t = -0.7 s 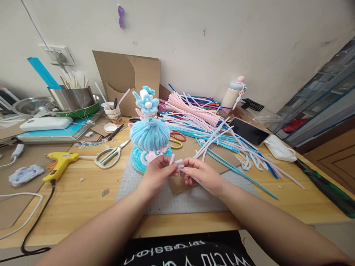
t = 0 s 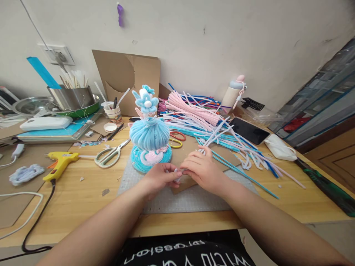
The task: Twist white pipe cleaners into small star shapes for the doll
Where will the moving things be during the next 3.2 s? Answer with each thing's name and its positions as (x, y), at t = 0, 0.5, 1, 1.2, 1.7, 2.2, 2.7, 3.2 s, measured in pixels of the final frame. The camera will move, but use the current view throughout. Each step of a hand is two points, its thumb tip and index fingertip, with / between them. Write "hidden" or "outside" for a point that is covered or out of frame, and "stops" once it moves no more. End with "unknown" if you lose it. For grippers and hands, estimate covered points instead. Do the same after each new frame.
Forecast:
white pipe cleaner: (178, 175) (177, 179) (177, 181) (178, 181) (179, 185) (176, 174) (177, 171) (179, 170)
left hand: (186, 173)/(180, 175) (185, 176)/(181, 181) (185, 178)/(182, 183) (185, 178)/(181, 183) (186, 181)/(183, 185) (182, 170)/(177, 174) (183, 169)/(177, 173) (183, 168)/(179, 171)
right hand: (185, 169)/(182, 171) (187, 171)/(182, 175) (187, 173)/(184, 178) (186, 173)/(183, 177) (186, 176)/(184, 181) (187, 168)/(182, 161) unknown

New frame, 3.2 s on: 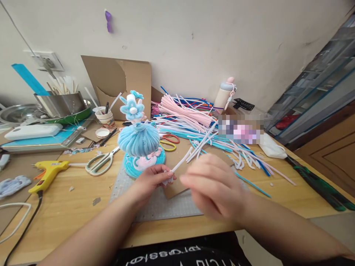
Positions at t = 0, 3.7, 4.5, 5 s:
white pipe cleaner: (171, 175) (170, 175) (169, 174) (165, 171)

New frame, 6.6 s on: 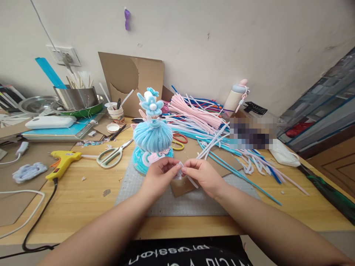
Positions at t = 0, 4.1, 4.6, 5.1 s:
left hand: (182, 166)/(181, 164) (176, 198)/(171, 191) (185, 166)/(181, 170) (183, 166)/(179, 168)
right hand: (180, 168)/(183, 173) (181, 170)/(181, 172) (185, 161)/(184, 165) (183, 161)/(185, 164)

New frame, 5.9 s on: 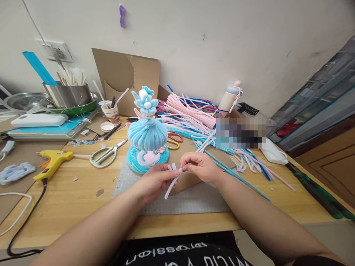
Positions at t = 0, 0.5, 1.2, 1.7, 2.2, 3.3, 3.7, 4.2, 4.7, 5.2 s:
white pipe cleaner: (176, 174) (177, 175) (176, 175) (171, 168) (171, 167) (173, 171) (173, 172) (172, 174) (173, 174) (177, 178)
left hand: (182, 171)/(179, 176) (181, 168)/(180, 174) (181, 173)/(178, 178) (173, 161)/(172, 163) (173, 162)/(173, 164) (175, 163)/(174, 167) (176, 164)/(172, 169) (175, 166)/(171, 171) (177, 167)/(173, 172) (181, 175)/(178, 178)
right hand: (180, 168)/(182, 170) (181, 171)/(181, 172) (180, 172)/(179, 169) (176, 174)/(173, 165) (179, 168)/(174, 165) (178, 168)/(177, 169) (178, 169)/(176, 170) (177, 170)/(176, 173) (178, 172)/(178, 171) (178, 173)/(180, 172)

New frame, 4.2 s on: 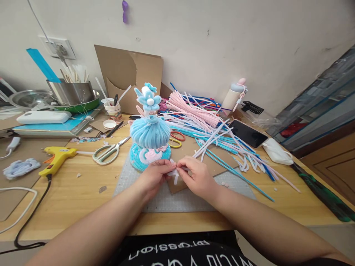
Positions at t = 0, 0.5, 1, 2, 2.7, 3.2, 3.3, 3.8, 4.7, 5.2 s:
white pipe cleaner: (174, 172) (175, 172) (179, 176) (181, 174) (180, 173) (176, 170) (177, 171) (178, 169) (182, 175) (178, 170)
left hand: (177, 164)/(174, 169) (179, 165)/(175, 170) (183, 173)/(180, 176) (184, 173)/(184, 181) (186, 176)/(183, 179) (181, 165)/(176, 167) (181, 164)/(177, 167) (178, 161)/(174, 164) (184, 172)/(184, 173) (180, 164)/(178, 167)
right hand: (180, 168)/(178, 171) (180, 171)/(180, 170) (181, 171)/(182, 171) (185, 171)/(185, 170) (183, 175)/(183, 173) (178, 165)/(181, 171) (178, 165)/(180, 171) (180, 165)/(180, 165) (184, 167)/(180, 168) (185, 166)/(182, 168)

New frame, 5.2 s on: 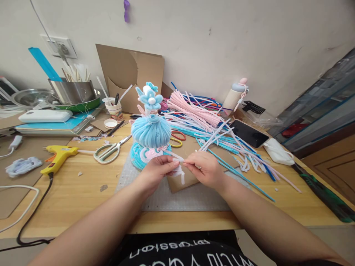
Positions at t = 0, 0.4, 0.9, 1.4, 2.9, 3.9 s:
white pipe cleaner: (179, 169) (180, 170) (177, 170) (175, 169) (177, 162) (179, 168)
left hand: (181, 163)/(178, 166) (182, 164)/(179, 167) (180, 161)/(177, 166) (179, 159)/(175, 164) (176, 154)/(176, 161) (184, 172)/(182, 173)
right hand: (186, 166)/(183, 167) (185, 165)/(182, 165) (183, 166)/(182, 166) (183, 167)/(182, 168) (182, 158)/(185, 163) (181, 166)/(181, 161)

